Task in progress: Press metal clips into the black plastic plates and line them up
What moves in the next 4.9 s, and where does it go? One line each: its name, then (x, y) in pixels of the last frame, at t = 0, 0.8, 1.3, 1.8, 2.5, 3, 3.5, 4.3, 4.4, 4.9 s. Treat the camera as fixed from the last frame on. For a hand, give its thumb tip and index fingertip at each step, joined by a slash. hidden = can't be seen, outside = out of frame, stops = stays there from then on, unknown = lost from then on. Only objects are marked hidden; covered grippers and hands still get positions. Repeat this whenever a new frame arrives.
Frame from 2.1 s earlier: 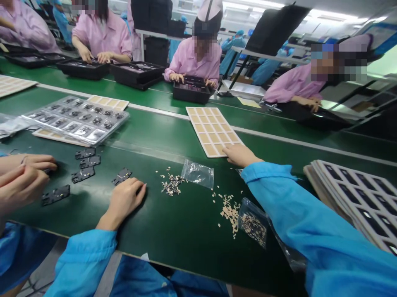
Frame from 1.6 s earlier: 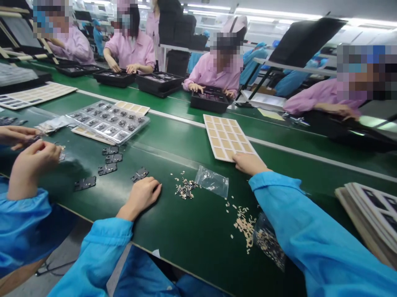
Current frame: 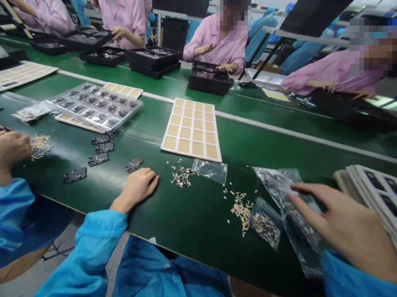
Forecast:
black plastic plate: (395, 206) (395, 206) hidden hidden (214, 208) (205, 211) (206, 214) (229, 208) (234, 208) (238, 210)
small metal clip: hidden hidden hidden hidden hidden hidden hidden (196, 177) (210, 192) (228, 217)
left hand: (156, 176)/(153, 181) (187, 188)/(181, 187) (182, 184)/(177, 189) (197, 189)/(193, 191) (212, 201)/(207, 206) (190, 184)/(185, 183) (187, 182)/(181, 186) (197, 180)/(194, 179) (211, 194)/(208, 192) (231, 219)/(228, 215)
right hand: (285, 193)/(284, 188) outside unknown

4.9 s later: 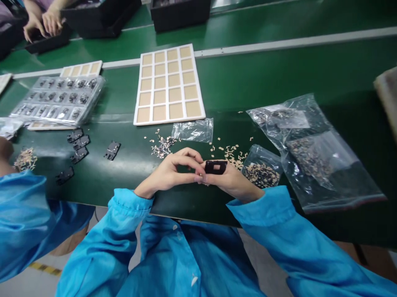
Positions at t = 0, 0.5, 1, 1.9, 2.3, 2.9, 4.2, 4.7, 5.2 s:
black plastic plate: (215, 167) (219, 168) (218, 169) (252, 157) (253, 151) (243, 156) (230, 170) (236, 165) (248, 159)
small metal clip: (202, 177) (197, 164) (198, 165) (227, 147) (225, 143) (215, 153) (211, 159) (212, 159) (213, 157)
left hand: (203, 180)/(203, 175) (196, 166)/(195, 173) (197, 167)/(195, 168) (199, 161)/(199, 160) (204, 157)/(214, 149) (206, 165)/(211, 162) (209, 165)/(215, 164) (210, 165)/(215, 164) (209, 161)/(214, 160)
right hand: (197, 177)/(197, 177) (203, 164)/(198, 166) (202, 165)/(199, 170) (226, 150)/(223, 153) (227, 147)/(224, 150) (217, 153)/(215, 155) (214, 159)/(210, 163) (214, 157)/(211, 164) (224, 152)/(223, 158)

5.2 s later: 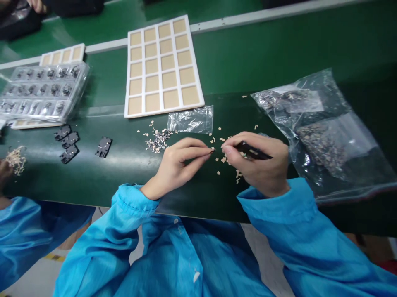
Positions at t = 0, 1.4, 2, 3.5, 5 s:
black plastic plate: (253, 152) (218, 148) (218, 149) (216, 156) (219, 155)
small metal clip: (213, 150) (209, 158) (204, 155) (207, 157) (209, 156)
left hand: (208, 155)/(213, 153) (209, 161)/(211, 160) (204, 155)/(201, 158) (208, 158)/(205, 162) (210, 157)/(206, 161)
right hand: (225, 144)/(223, 152) (214, 150)/(207, 145) (218, 144)/(223, 154) (211, 151)/(224, 165) (211, 155)/(212, 157)

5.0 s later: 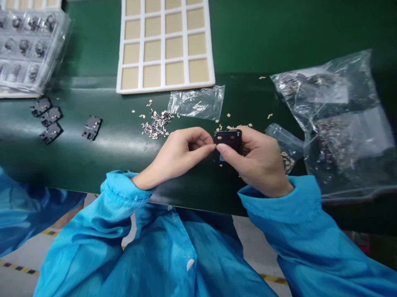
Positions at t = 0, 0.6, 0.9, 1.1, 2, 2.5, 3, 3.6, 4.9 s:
black plastic plate: (228, 145) (235, 154) (224, 147) (225, 146) (239, 156) (238, 156) (238, 156) (251, 149) (235, 147)
small metal clip: (216, 146) (226, 149) (234, 151) (236, 151) (243, 160) (242, 162) (241, 161) (253, 155) hidden
left hand: (216, 147)/(211, 151) (220, 151)/(220, 148) (222, 141)/(214, 135) (221, 141)/(217, 136) (219, 171)/(227, 169) (218, 177)/(225, 175) (222, 175)/(226, 168) (229, 180)/(242, 163) (231, 166)/(235, 133)
right hand: (217, 145)/(218, 147) (234, 134)/(206, 129) (231, 162)/(215, 129) (225, 161)/(218, 131) (244, 176)/(221, 143) (242, 174)/(220, 144) (242, 176)/(221, 143) (257, 168)/(232, 136) (227, 146)/(225, 147)

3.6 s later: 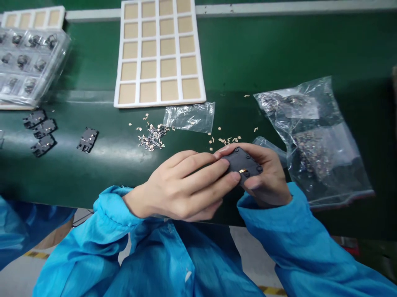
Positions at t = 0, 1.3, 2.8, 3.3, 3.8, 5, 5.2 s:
black plastic plate: (241, 165) (227, 162) hidden (22, 139) stops
black plastic plate: hidden hidden outside outside hidden (200, 195) (195, 196)
left hand: (223, 194)/(234, 177) (224, 179)/(226, 150) unknown
right hand: (247, 184)/(224, 152) (220, 162)/(218, 161) (295, 156)/(275, 144) outside unknown

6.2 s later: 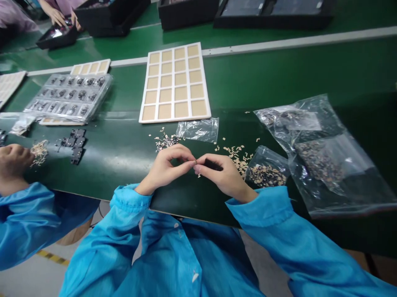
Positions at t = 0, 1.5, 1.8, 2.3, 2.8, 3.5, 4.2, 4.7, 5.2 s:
black plastic plate: (212, 165) (217, 161) (221, 157) (220, 157) (222, 162) (238, 149) (229, 162) (233, 160) (251, 141)
small metal clip: (196, 163) (211, 154) (209, 154) (209, 159) (212, 154) (210, 151) (213, 156) (216, 155) (200, 143)
left hand: (196, 163)/(195, 164) (205, 156)/(213, 147) (205, 156)/(209, 156) (211, 163)/(212, 163) (209, 161)/(217, 157) (208, 156)/(210, 155) (211, 161)/(218, 160) (210, 160)/(216, 160) (194, 148)/(201, 145)
right hand: (192, 166)/(195, 172) (214, 155)/(211, 159) (213, 156)/(209, 157) (210, 156)/(209, 158) (215, 154)/(209, 156) (230, 145)/(224, 150) (217, 156)/(210, 161) (222, 153)/(216, 159) (251, 140)/(238, 135)

